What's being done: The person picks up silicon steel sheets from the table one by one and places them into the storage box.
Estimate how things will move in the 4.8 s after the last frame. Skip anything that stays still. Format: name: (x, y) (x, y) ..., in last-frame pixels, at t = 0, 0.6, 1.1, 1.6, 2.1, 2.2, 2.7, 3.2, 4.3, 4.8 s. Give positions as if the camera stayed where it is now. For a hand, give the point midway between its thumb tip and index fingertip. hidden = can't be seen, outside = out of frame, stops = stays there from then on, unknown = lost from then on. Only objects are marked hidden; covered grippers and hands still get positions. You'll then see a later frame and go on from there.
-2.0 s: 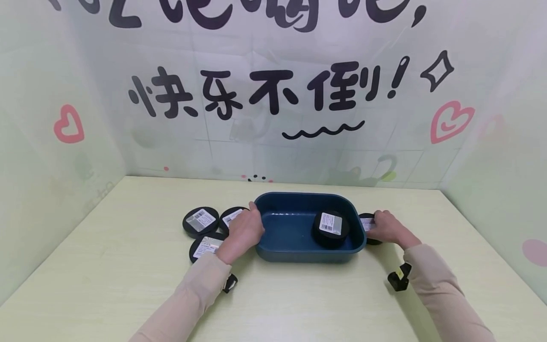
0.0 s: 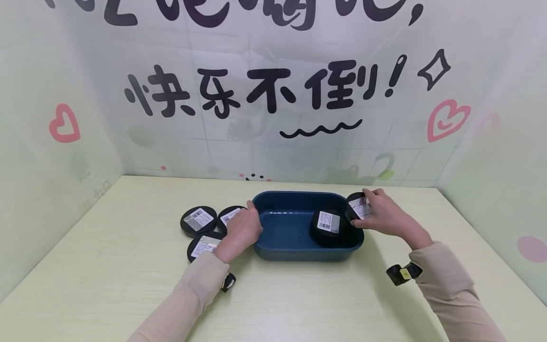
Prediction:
black round silicon steel sheet with label: (361, 208) (347, 209) (336, 213) (330, 216) stops
right hand: (350, 206) (337, 207) (325, 210) (318, 214) (316, 217) (315, 216) (316, 216) (315, 217) (317, 215) (331, 212)

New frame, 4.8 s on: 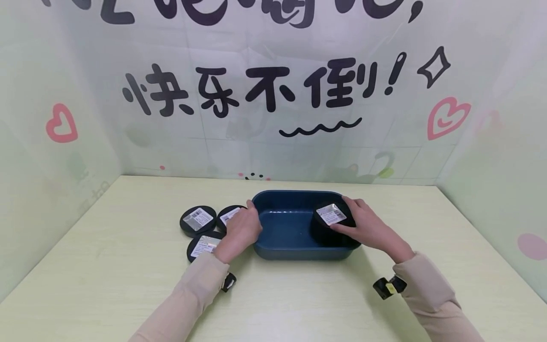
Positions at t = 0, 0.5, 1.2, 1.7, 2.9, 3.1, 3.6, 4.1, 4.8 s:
left hand: (246, 211) (245, 211) (245, 211) (245, 210) (222, 209) (219, 219) (216, 244) (218, 247) (212, 254)
right hand: (331, 211) (345, 222) stops

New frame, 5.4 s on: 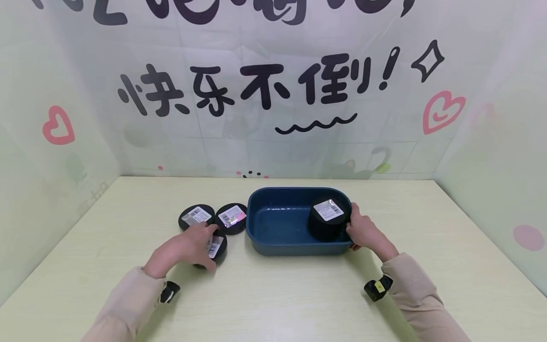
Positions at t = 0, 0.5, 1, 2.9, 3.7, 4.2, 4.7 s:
black round silicon steel sheet with label: (208, 248) (217, 227) (233, 209) (274, 222) stops
left hand: (209, 248) (218, 227) (234, 207) (276, 222) (277, 226) stops

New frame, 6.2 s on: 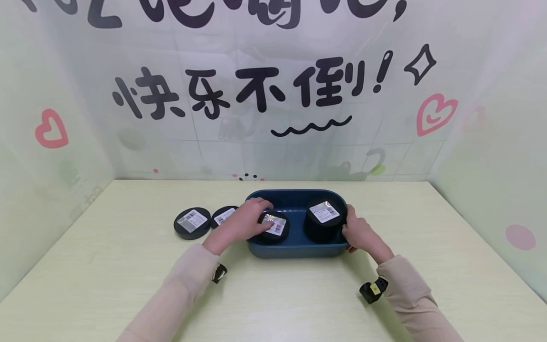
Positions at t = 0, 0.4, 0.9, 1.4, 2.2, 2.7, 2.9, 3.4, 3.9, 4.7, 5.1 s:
left hand: (266, 216) (256, 212) (233, 205) (216, 209) (199, 212) (197, 215) (197, 217) (198, 221) (197, 222) stops

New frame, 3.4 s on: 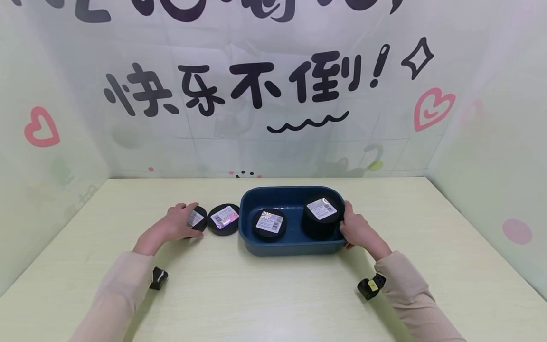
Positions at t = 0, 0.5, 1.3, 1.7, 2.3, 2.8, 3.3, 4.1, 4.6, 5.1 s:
black round silicon steel sheet with label: (190, 220) (190, 221) (190, 222) (189, 224) (191, 217) (196, 209) (209, 203) (232, 200) (247, 203) (257, 208)
left hand: (194, 220) (193, 221) (193, 220) (190, 223) (193, 216) (198, 207) (211, 201) (232, 198) (248, 203) (259, 208)

